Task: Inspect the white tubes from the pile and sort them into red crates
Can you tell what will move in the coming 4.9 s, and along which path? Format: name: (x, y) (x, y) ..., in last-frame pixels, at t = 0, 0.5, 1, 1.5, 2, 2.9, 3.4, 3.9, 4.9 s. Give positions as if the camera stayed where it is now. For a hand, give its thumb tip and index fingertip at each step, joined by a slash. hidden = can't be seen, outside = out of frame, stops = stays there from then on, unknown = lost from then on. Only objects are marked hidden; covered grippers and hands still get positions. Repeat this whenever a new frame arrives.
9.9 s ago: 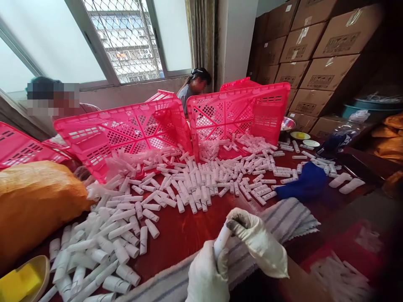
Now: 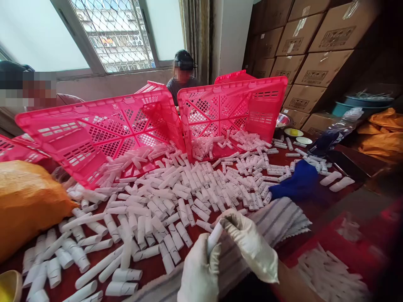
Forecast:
white tube: (215, 236) (235, 244) hidden hidden hidden hidden hidden hidden hidden
white tube: (205, 226) (205, 226) (207, 220) (216, 234) (224, 240) (219, 234) (232, 247) hidden hidden
white tube: (201, 213) (201, 213) (201, 213) (201, 213) (201, 213) (201, 213) (201, 213) (204, 220) (188, 228)
left hand: (218, 242)/(216, 239) (232, 251)/(236, 259) (207, 224)/(208, 211) (218, 236)/(213, 230) unknown
right hand: (221, 218)/(220, 222) (243, 236)/(239, 237) (239, 214)/(233, 212) (224, 216)/(228, 223) (223, 216)/(219, 223) (222, 217)/(226, 224) (232, 233)/(229, 238) (264, 215)/(259, 213) (220, 225)/(218, 214)

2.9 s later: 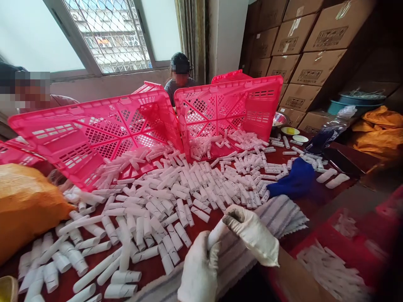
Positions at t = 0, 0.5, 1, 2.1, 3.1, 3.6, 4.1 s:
white tube: (217, 232) (230, 245) hidden hidden hidden hidden hidden
white tube: (200, 215) (200, 215) (203, 219) (187, 227) (210, 231) (222, 237) (221, 239)
short white tube cap: hidden hidden hidden hidden (222, 215) (235, 230) (234, 230)
left hand: (217, 241)/(214, 234) (221, 237)/(231, 265) (196, 223)/(209, 216) (191, 222)/(186, 222) (215, 232)/(206, 225) (220, 237)/(216, 232) (216, 236)/(214, 236)
right hand: (220, 216)/(224, 222) (230, 231)/(228, 236) (261, 212)/(257, 211) (218, 223)/(216, 213) (227, 214)/(222, 199) (237, 222)/(238, 223) (231, 219)/(227, 220)

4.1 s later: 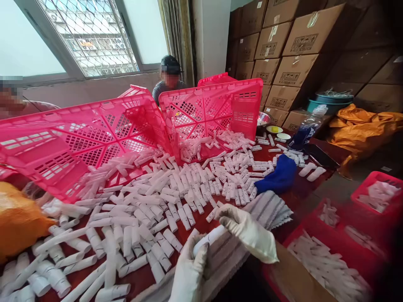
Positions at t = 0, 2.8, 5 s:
left hand: (205, 237)/(205, 238) (196, 231)/(187, 228) (204, 230)/(205, 226)
right hand: (218, 219)/(215, 220) (210, 210)/(210, 203) (218, 209)/(217, 197)

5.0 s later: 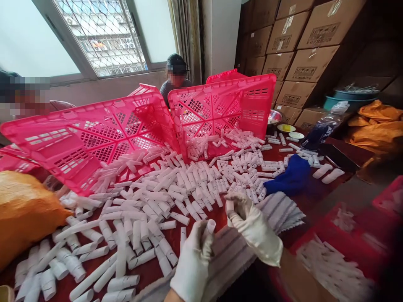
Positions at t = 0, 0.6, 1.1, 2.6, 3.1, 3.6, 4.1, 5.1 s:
white tube: (208, 231) (216, 233) (226, 244) hidden hidden hidden hidden hidden
white tube: hidden hidden hidden (203, 225) (218, 237) (215, 234) (246, 249) (236, 240)
short white tube cap: (230, 211) (220, 221) (228, 232) hidden hidden hidden hidden hidden
left hand: (211, 230)/(212, 225) (216, 237)/(221, 250) (230, 238)/(231, 240) (206, 228)/(204, 218) (214, 243)/(215, 231) (216, 240)/(212, 231) (245, 251)/(245, 268) (239, 245)/(239, 261)
right hand: (225, 209)/(224, 196) (217, 216)/(219, 222) (223, 231)/(225, 231) (224, 204)/(223, 197) (212, 219)/(211, 225) (220, 220)/(222, 223) (249, 239)/(244, 239) (240, 237)/(238, 232)

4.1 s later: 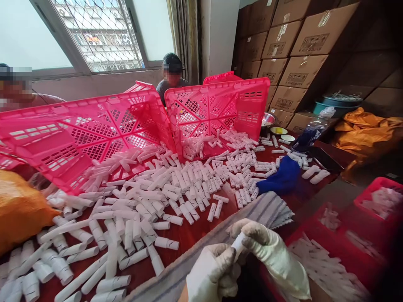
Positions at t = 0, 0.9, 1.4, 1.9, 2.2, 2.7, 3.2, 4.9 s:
white tube: (238, 246) (229, 237) (260, 261) hidden hidden hidden hidden hidden
white tube: (167, 243) (167, 243) (167, 243) (171, 244) (184, 228) (203, 230) (215, 241) hidden
left hand: (237, 248)/(236, 264) (231, 242)/(231, 257) (247, 255)/(245, 254) (165, 251)/(175, 235) (185, 231)/(190, 224) (203, 236)/(203, 228) (213, 249)/(214, 233) (176, 221)/(181, 218)
right hand: (240, 236)/(237, 236) (232, 235)/(231, 230) (257, 243)/(259, 243) unknown

